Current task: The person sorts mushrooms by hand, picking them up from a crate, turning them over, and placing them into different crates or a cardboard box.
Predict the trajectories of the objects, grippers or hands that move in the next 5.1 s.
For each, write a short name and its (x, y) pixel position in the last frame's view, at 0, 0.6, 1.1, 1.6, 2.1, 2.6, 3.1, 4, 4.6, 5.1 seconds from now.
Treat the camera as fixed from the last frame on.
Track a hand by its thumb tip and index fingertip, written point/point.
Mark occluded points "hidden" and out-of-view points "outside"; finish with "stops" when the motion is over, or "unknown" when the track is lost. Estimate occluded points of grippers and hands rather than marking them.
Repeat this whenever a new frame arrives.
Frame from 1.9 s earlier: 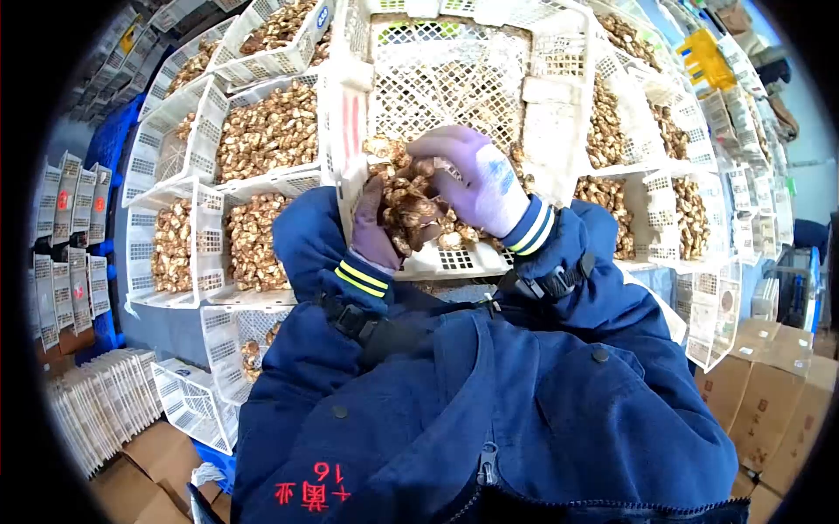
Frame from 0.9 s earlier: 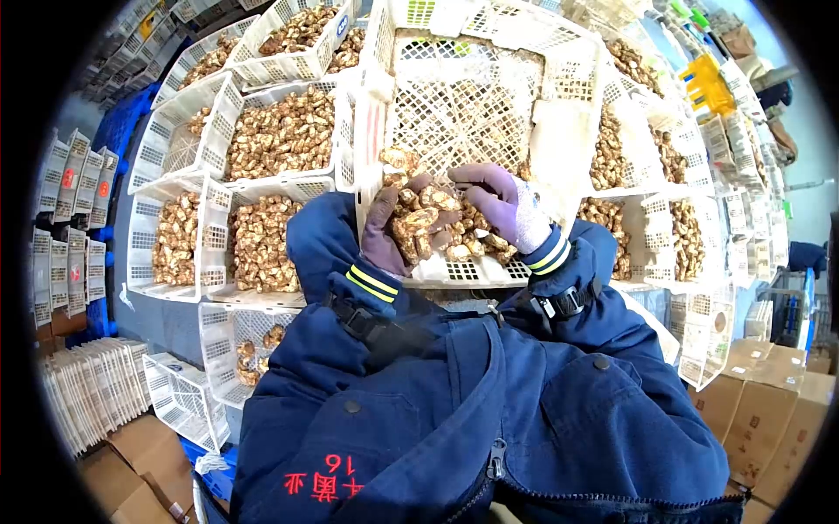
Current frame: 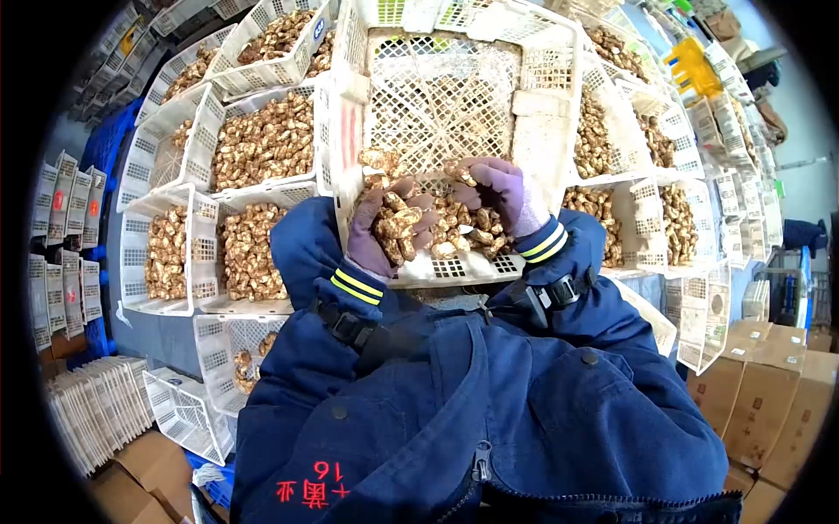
handful of brown mushrooms: (396, 223) (278, 229) (238, 1) hidden hidden hidden hidden hidden hidden hidden
pale-stemmed mushroom: hidden hidden hidden hidden (418, 155) (409, 204) (405, 206) (431, 238) (411, 245) (414, 248)
left hand: (372, 193)/(408, 186) (243, 211)/(271, 181) (209, 27)/(205, 35) (338, 172)/(342, 154) (391, 193)/(400, 178) (404, 203)/(402, 194) (396, 205)/(404, 188) (417, 224)/(436, 216) (429, 219)/(435, 219) (434, 225)/(442, 219)
right hand: (480, 167)/(463, 165) (524, 146)/(505, 134) (519, 161)/(499, 149) (410, 160)/(405, 142) (439, 153)/(425, 157) (453, 158)/(447, 154) (417, 153)/(411, 150) (452, 177)/(447, 169) (419, 173)/(418, 168) (457, 186)/(431, 186)

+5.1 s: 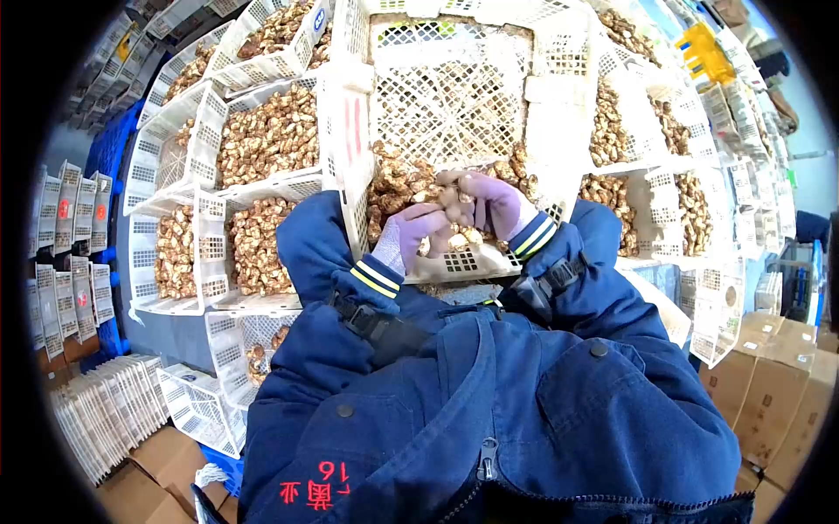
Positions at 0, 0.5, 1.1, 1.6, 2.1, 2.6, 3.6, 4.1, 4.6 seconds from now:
pale-stemmed mushroom: (423, 244) hidden hidden hidden (329, 193) hidden hidden hidden hidden
small brown mushroom: hidden hidden (454, 167) (425, 189) (276, 126) hidden hidden hidden hidden
bunch of brown and white mushrooms: hidden hidden hidden hidden hidden hidden hidden (428, 214) (435, 199)
left hand: (444, 221)/(452, 213) (463, 244)/(463, 246) (430, 202)/(434, 191) (430, 202)/(432, 193) (311, 152)/(338, 138) (402, 192)/(412, 191) (430, 208)/(439, 212) (430, 199)/(445, 211) (438, 231)/(446, 233)
right hand: (467, 179)/(440, 180) (494, 170)/(486, 153) (465, 165)/(459, 170) (446, 189)/(439, 208) (431, 160)/(428, 153) (383, 158)/(384, 147) (428, 168)/(427, 157) (457, 179)/(435, 178) (451, 188)/(433, 170)

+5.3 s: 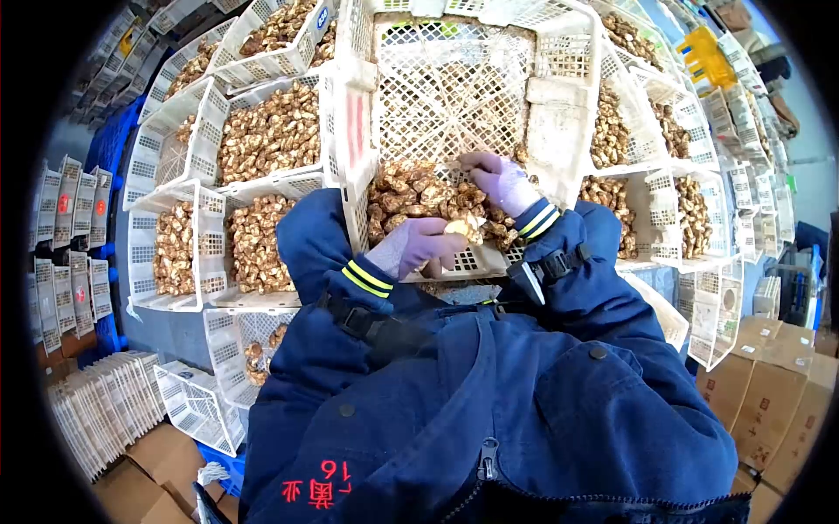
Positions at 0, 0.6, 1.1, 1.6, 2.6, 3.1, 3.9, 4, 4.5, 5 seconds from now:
bunch of brown and white mushrooms: (461, 229) hidden hidden hidden (415, 209) (424, 211) (412, 226) (411, 227) (404, 236) (408, 226)
round-capped mushroom: hidden hidden hidden hidden hidden hidden hidden hidden (426, 158) (420, 180)
left hand: (456, 246)/(463, 247) (451, 237)/(452, 240) (441, 217)/(444, 222) (446, 223)/(447, 228) (407, 190)/(424, 186) (428, 220)/(437, 207) (445, 236)/(453, 242) (444, 233)/(452, 240) (420, 200)/(433, 205) (413, 193)/(432, 198)
right hand: (473, 178)/(462, 164) (409, 170)/(414, 157) (424, 156)/(424, 153) (415, 175)/(422, 161) (468, 172)/(459, 175) (438, 206)/(433, 182) (390, 171)/(392, 159) (392, 174)/(392, 161) (435, 157)/(424, 156) (442, 173)/(418, 166)

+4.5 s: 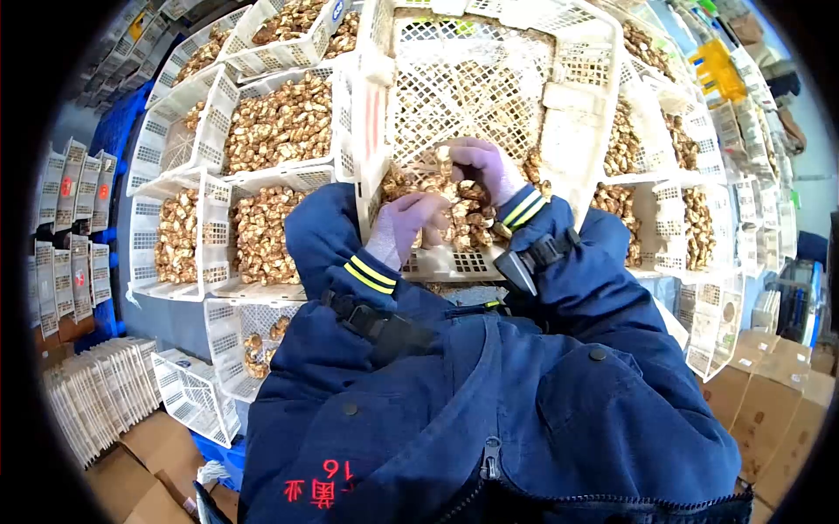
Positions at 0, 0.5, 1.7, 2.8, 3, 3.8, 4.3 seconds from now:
large white plastic crate: (480, 131) (480, 131) (505, 127) (489, 116) (489, 115) (483, 115) (482, 119)
round-capped mushroom: (443, 157) (437, 180) hidden hidden hidden hidden hidden
stubby cream mushroom: hidden hidden hidden (284, 200) (261, 156) (275, 198) (282, 138)
left hand: (435, 200)/(447, 206) (430, 193)/(447, 199) (291, 151)/(285, 143) (272, 187)/(284, 182) (248, 152)/(258, 130) (272, 204)/(272, 184) (285, 162)/(271, 106)
right hand: (452, 158)/(440, 155) (460, 175)/(435, 166) (600, 125)/(623, 115) (593, 131)/(609, 127) stops

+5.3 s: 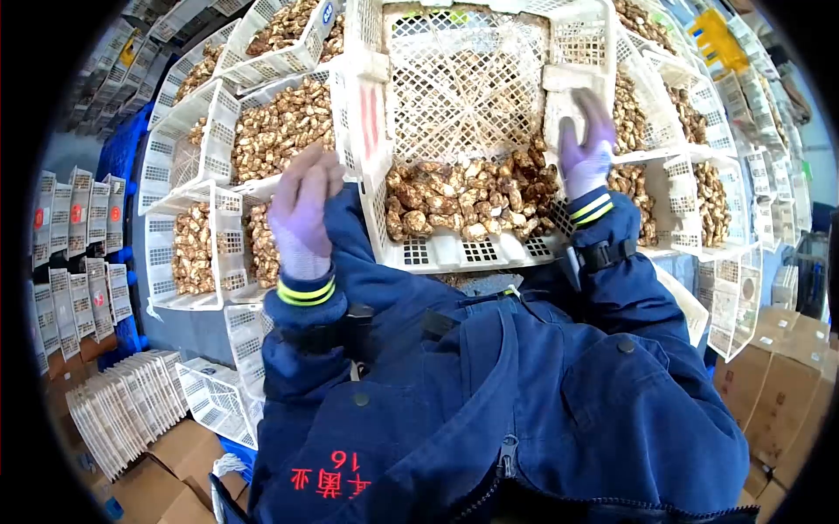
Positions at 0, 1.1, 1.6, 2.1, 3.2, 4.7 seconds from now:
brown and white mushroom: hidden (463, 147) (459, 174) stops
left hand: (314, 171)/(316, 149) (431, 184)/(436, 172) (449, 181)/(458, 180) (462, 196)/(454, 184) (412, 160)/(434, 161) (423, 168)/(446, 161)
right hand: (563, 117)/(573, 93) (467, 156)/(475, 142) (481, 171)/(462, 140) (460, 190)/(462, 187) (457, 207)/(456, 214) (474, 179)/(455, 203)

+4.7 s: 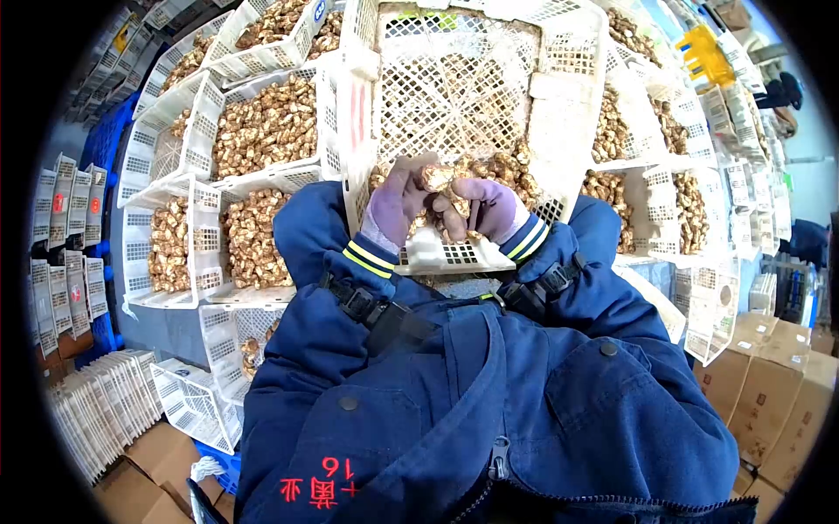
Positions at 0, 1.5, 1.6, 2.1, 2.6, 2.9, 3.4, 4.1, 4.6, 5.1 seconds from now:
brown mushroom: hidden hidden hidden (449, 180) (439, 174) (437, 178) (407, 145) hidden hidden hidden
brown mushroom: hidden hidden hidden hidden hidden hidden hidden (436, 163) (428, 171) (408, 179)
left hand: (408, 167)/(432, 161) (384, 157)/(401, 158) (383, 159)/(400, 159) (432, 182)/(437, 155) (420, 179)/(424, 165) (392, 159)/(415, 165) (385, 165)/(405, 166) (397, 170)/(407, 159) (431, 184)/(431, 167) (384, 165)/(397, 159)
right hand: (459, 180)/(439, 203) (458, 184)/(443, 164) (447, 187)/(430, 164) (474, 177)/(460, 183) (451, 187)/(449, 161) (451, 189)/(444, 194) (421, 161)/(414, 139) (457, 171)/(454, 185) (450, 193)/(448, 208) (442, 183)/(433, 157)

